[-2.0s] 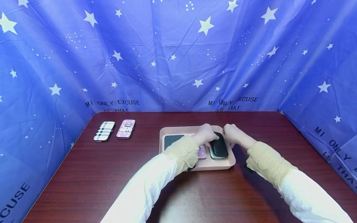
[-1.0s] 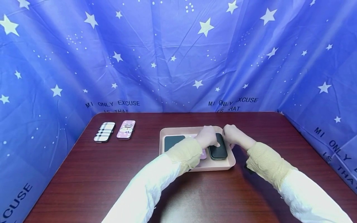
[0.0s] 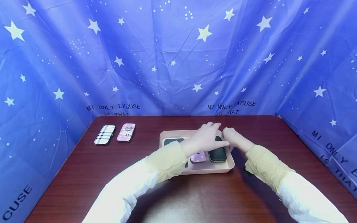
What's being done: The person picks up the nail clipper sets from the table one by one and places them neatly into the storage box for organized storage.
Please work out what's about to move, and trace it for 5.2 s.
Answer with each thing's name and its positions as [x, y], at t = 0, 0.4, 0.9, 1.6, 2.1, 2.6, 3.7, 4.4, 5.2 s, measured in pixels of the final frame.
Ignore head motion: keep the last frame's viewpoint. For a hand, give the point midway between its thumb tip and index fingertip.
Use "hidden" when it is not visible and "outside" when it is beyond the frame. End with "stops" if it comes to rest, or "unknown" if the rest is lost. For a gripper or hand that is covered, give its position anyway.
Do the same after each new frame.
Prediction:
left hand: [229, 133] [231, 130] [220, 132] [192, 130] [174, 126] [160, 124] [137, 122] [131, 130] [130, 132]

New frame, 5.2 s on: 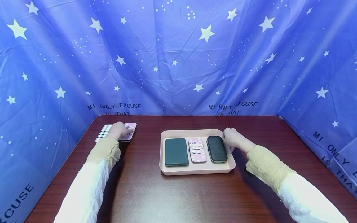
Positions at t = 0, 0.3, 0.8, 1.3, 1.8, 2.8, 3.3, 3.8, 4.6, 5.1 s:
pink cartoon nail clipper case: [128, 131] [128, 131] [128, 131] [128, 131] [129, 131] [129, 128] [130, 124] [130, 120] [138, 116] [146, 115]

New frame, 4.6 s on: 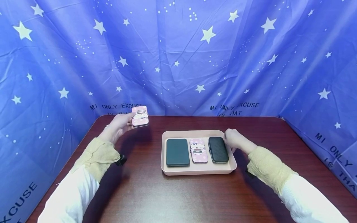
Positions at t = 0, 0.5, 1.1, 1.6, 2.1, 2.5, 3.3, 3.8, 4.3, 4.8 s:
pink cartoon nail clipper case: [140, 116] [148, 115] [156, 115] [165, 116] [175, 117] [183, 118] [196, 123] [200, 131] [200, 138] [200, 144]
left hand: [140, 115] [148, 114] [155, 113] [164, 113] [174, 116] [182, 116] [196, 122] [199, 129] [200, 136] [200, 142]

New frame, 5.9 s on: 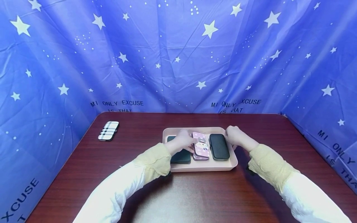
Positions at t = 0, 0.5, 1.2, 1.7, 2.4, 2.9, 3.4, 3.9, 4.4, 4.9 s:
left hand: [202, 142] [200, 141] [198, 140] [197, 142] [198, 146] [198, 140] [194, 132] [189, 123] [185, 123] [172, 122]

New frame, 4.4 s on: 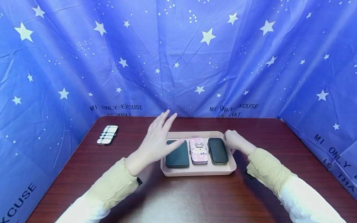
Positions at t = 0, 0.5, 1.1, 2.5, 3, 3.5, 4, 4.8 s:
left hand: [184, 126] [171, 126] [154, 126] [116, 116] [111, 120] [112, 127] [115, 132] [114, 132]

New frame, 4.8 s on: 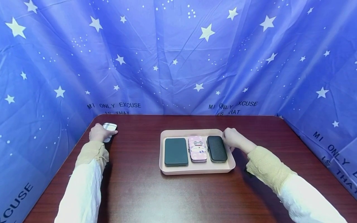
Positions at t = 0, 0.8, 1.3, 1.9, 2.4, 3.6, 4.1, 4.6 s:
white plaid nail clipper case: [107, 132] [107, 132] [107, 132] [111, 128] hidden [143, 117] [153, 119] [161, 121]

